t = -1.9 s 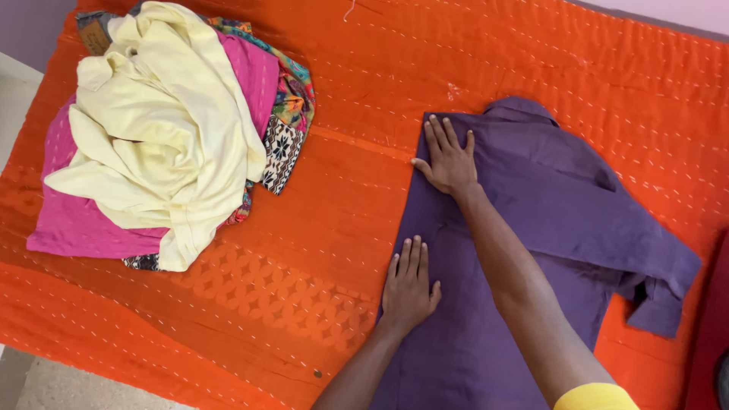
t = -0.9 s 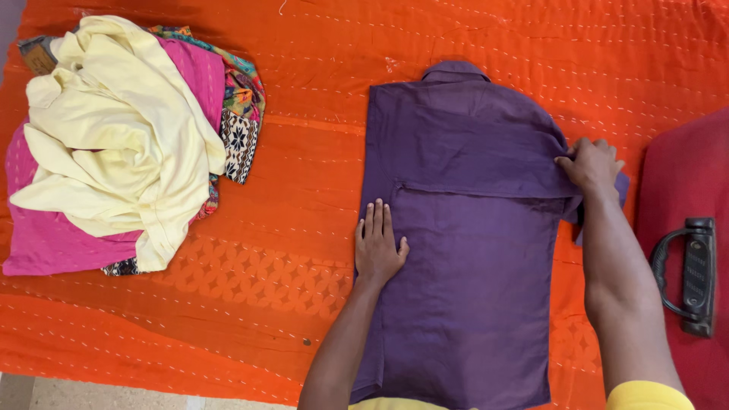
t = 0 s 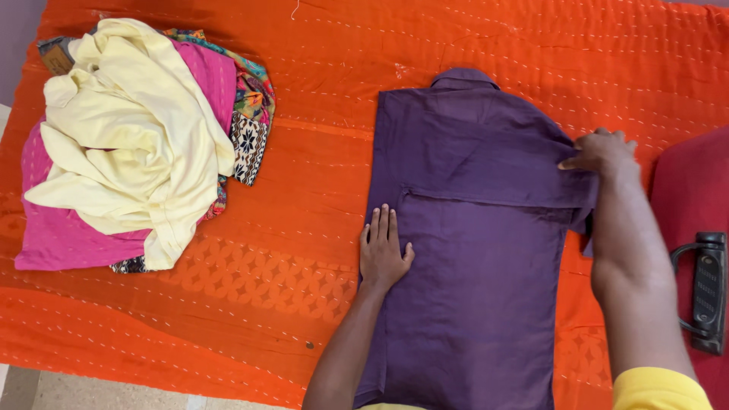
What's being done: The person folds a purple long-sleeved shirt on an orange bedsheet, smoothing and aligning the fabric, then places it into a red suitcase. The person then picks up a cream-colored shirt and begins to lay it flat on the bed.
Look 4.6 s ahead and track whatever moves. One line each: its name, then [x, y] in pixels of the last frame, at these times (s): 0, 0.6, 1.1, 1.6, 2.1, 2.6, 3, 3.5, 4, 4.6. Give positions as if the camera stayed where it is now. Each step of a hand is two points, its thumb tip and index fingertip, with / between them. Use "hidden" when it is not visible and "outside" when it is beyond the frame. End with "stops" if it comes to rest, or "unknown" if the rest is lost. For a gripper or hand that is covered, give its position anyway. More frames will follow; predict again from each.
purple long-sleeved shirt: [472, 239] [465, 253] [468, 248] [468, 249] [468, 244] [465, 244] [464, 240] [469, 221] [458, 214] [464, 237]
left hand: [407, 244]/[389, 211] [399, 230]/[386, 207] [391, 208]/[383, 209] [382, 207]/[378, 211] [382, 206]/[377, 207] [378, 211]/[365, 191] [400, 274]/[390, 249] [410, 283]/[385, 250] [404, 283]/[381, 250] [410, 322]/[376, 285]
right hand: [560, 169]/[575, 146] [476, 190]/[478, 189] [419, 290]/[431, 262] [421, 328]/[420, 310] [393, 364]/[379, 335] [358, 381]/[366, 340] [406, 282]/[396, 267] [389, 226]/[379, 187] [383, 142]/[379, 111] [375, 274]/[371, 242]

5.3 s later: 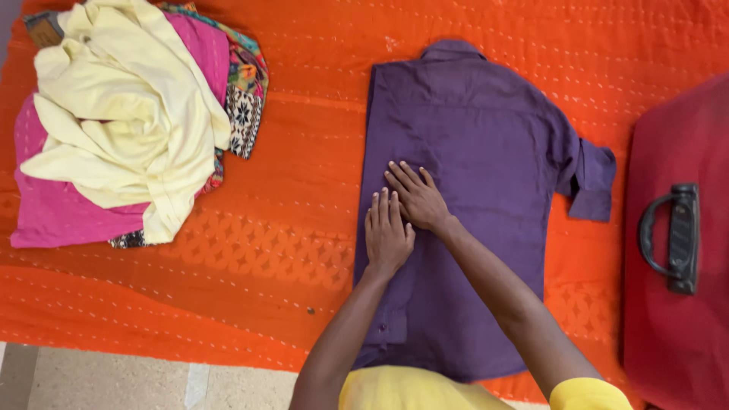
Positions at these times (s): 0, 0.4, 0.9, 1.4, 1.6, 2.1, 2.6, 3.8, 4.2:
purple long-sleeved shirt: [462, 210] [463, 193] [462, 208] [449, 215] [456, 214] [490, 232] [461, 217] [449, 207] [458, 204]
left hand: [408, 224]/[392, 193] [411, 218]/[392, 183] [410, 218]/[392, 185] [422, 218]/[410, 181] [457, 211]/[455, 174] [597, 134]/[601, 110] [398, 41]/[377, 49] [443, 136]/[445, 125] [483, 121]/[484, 105]
right hand: [391, 201]/[387, 173] [390, 154]/[388, 123] [446, 181]/[460, 154] [588, 222]/[615, 197] [607, 210]/[612, 189] [595, 156]/[614, 137] [529, 299]/[548, 297] [466, 339]/[477, 326] [479, 213]/[496, 190]

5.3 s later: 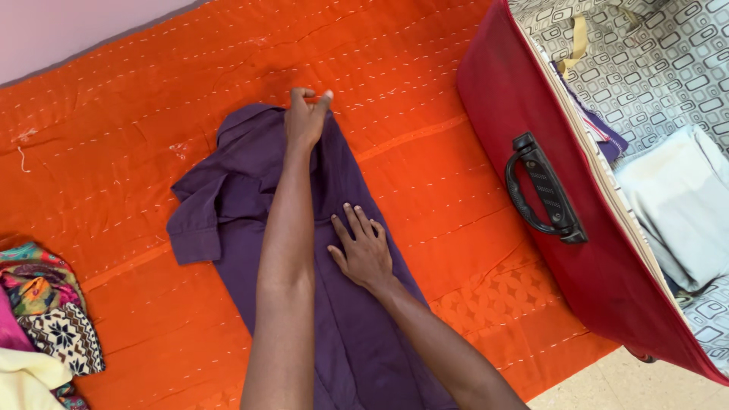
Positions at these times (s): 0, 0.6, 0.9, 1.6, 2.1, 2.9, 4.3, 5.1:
purple long-sleeved shirt: [319, 271] [321, 272] [326, 270] [330, 281] [325, 287] [335, 285] [323, 294] [325, 275]
left hand: [328, 94]/[313, 98] [335, 120]/[333, 107] [339, 124]/[329, 113] [343, 193]/[330, 174] [427, 343]/[415, 334] [435, 356]/[427, 344] [380, 246]/[367, 215] [161, 237]/[168, 248]
right hand: [331, 246]/[336, 215] [356, 261]/[364, 226] [419, 357]/[430, 319] [437, 380]/[442, 352] outside/[446, 395] outside [399, 362]/[408, 331] [347, 280]/[346, 251]

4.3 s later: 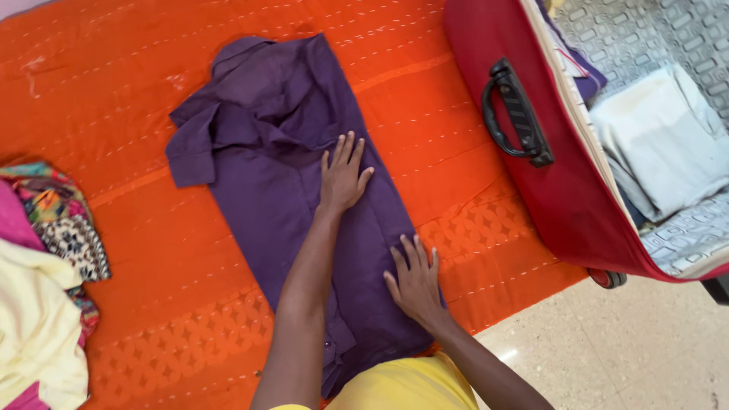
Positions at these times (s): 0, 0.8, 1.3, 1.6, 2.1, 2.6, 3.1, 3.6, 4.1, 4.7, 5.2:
purple long-sleeved shirt: [317, 211] [322, 211] [309, 212] [307, 224] [318, 218] [321, 214] [321, 209] [320, 207] [321, 204] [320, 198] [314, 192]
left hand: [371, 171]/[359, 141] [171, 163]/[177, 175] [11, 96]/[15, 82] [95, 86]/[95, 65] [333, 157]/[313, 121] [312, 140]/[303, 123] [295, 163]/[292, 133] [356, 152]/[349, 124] [309, 163]/[289, 151] [359, 150]/[352, 126] [363, 93]/[337, 52]
right hand: [385, 274]/[394, 245] [339, 201]/[339, 173] [337, 203]/[338, 175] [337, 163]/[342, 139] [399, 127]/[394, 103] [483, 228]/[473, 209] [431, 281]/[442, 260] [427, 281]/[433, 265] [434, 275]/[436, 266] [382, 242]/[384, 213] [362, 230]/[367, 198]

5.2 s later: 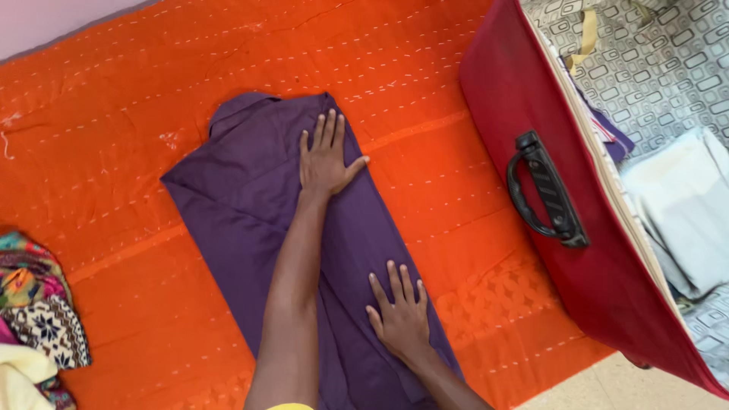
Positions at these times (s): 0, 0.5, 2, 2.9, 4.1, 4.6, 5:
purple long-sleeved shirt: [317, 268] [316, 282] [329, 280] [328, 263] [323, 279] [325, 278] [306, 231]
left hand: [368, 158]/[340, 114] [360, 152]/[341, 114] [345, 271]/[325, 243] [349, 265]/[321, 235] [279, 408]/[259, 383] outside/[317, 402] [269, 313]/[273, 314]
right hand: [369, 308]/[373, 274] [365, 311]/[372, 276] [345, 265]/[328, 243] [312, 166]/[312, 131] [454, 354]/[440, 325] [457, 352]/[421, 350] [426, 270]/[413, 254]

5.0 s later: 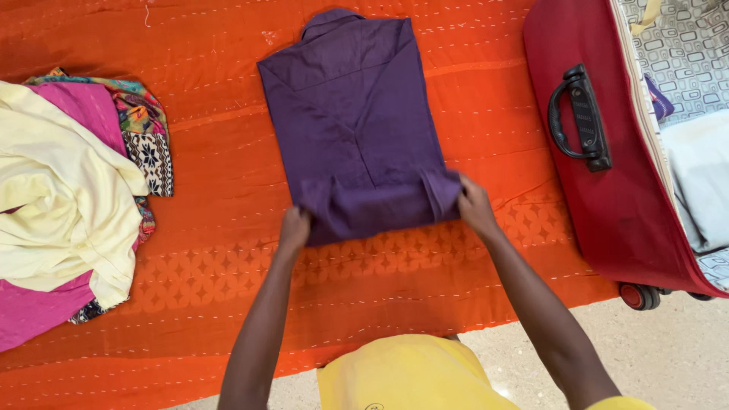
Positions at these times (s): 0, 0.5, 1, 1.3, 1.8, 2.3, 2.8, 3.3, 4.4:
purple long-sleeved shirt: [357, 137] [354, 126] [353, 120] [354, 122] [361, 155] [361, 154] [362, 154] [361, 155] [360, 148]
left hand: [310, 205]/[312, 211] [294, 153]/[300, 153] [297, 200]/[277, 195] [314, 233]/[292, 213] [319, 239]/[305, 231] [337, 181]/[334, 190] [356, 187]/[355, 178] [391, 213]/[378, 178] [367, 186]/[344, 159]
right hand: [456, 189]/[446, 174] [424, 131]/[418, 128] [434, 166]/[448, 145] [439, 197]/[445, 179] [458, 227]/[459, 218] [417, 225]/[415, 216] [412, 229]/[406, 210] [392, 202]/[391, 167] [385, 173]/[385, 145]

